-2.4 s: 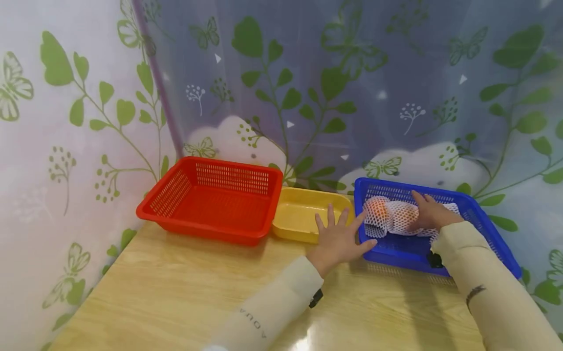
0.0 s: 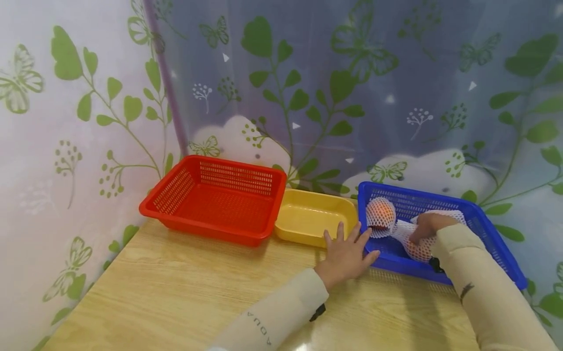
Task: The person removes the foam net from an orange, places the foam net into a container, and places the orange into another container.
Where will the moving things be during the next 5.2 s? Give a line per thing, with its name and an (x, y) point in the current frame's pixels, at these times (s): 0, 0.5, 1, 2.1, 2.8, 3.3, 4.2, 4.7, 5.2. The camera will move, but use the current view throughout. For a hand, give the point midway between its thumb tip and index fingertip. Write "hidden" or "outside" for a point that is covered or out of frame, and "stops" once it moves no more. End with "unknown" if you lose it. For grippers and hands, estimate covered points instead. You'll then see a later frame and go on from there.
orange: (421, 246) (422, 246) (424, 246) (401, 233) (366, 244) (345, 249) (329, 271) (322, 286) (323, 286)
white foam net: (416, 241) (417, 240) (418, 239) (407, 226) (372, 239) (348, 243) (329, 271) (322, 286) (323, 287)

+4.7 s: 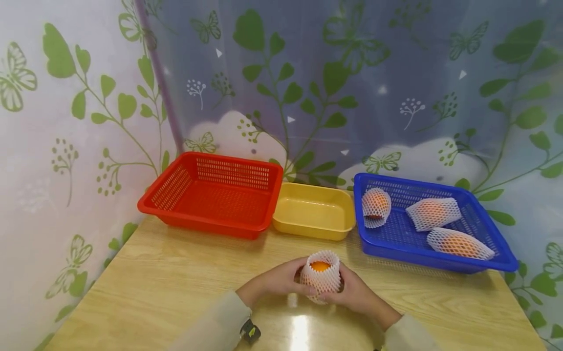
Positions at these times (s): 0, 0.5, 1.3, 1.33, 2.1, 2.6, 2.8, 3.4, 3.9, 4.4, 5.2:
right hand: (319, 272) (323, 267) (326, 268) (327, 269) (328, 266) (323, 271) stops

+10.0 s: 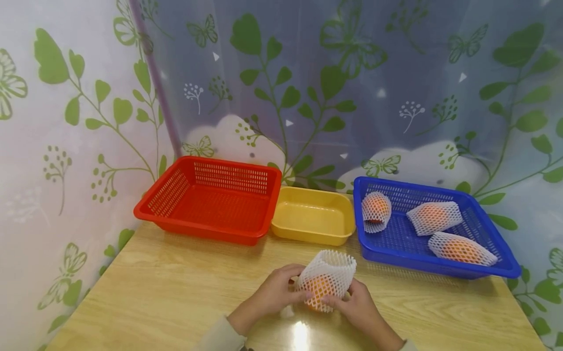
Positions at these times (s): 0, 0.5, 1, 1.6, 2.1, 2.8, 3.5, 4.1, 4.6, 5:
white foam net: (326, 280) (326, 275) (327, 275) (324, 274) (326, 272) (326, 272) (324, 267) (325, 265) (328, 263) (332, 254)
right hand: (322, 280) (322, 280) (322, 279) (323, 279) (322, 282) (321, 281) (323, 276) (325, 274) (328, 273) (330, 259)

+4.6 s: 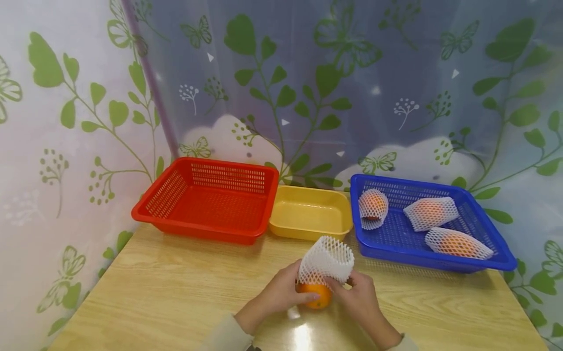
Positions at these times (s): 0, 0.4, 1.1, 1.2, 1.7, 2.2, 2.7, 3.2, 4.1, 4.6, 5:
orange: (314, 292) (314, 291) (315, 290) (314, 290) (313, 290) (313, 290) (313, 290) (313, 291) (312, 291) (299, 302) (274, 304)
white foam net: (325, 260) (329, 251) (332, 217) (330, 212) (318, 200) (320, 204) (322, 210) (319, 213) (326, 215) stops
left hand: (318, 274) (317, 274) (318, 278) (318, 279) (318, 280) (318, 280) (318, 281) (318, 281) (314, 283) (301, 293) (280, 294)
right hand: (326, 270) (328, 256) (331, 224) (330, 219) (325, 200) (327, 199) (327, 202) (325, 206) (291, 209) (269, 210) (266, 214)

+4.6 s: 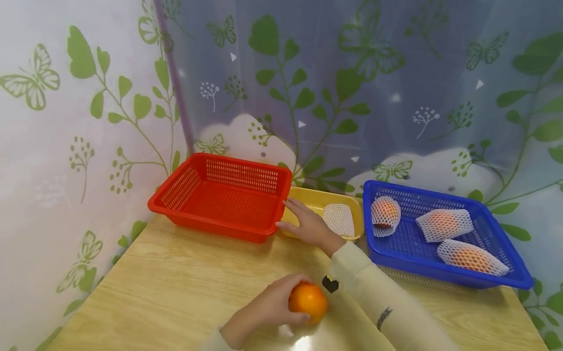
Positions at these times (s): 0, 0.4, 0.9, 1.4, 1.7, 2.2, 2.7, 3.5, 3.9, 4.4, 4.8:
orange: (308, 303) (284, 304) (258, 260) (235, 205) (222, 174) (216, 141) (210, 151) (219, 176) (216, 179) (212, 184) (209, 188)
left hand: (310, 294) (290, 294) (263, 255) (241, 202) (229, 173) (217, 138) (209, 148) (218, 173) (219, 174) (221, 173) (231, 171)

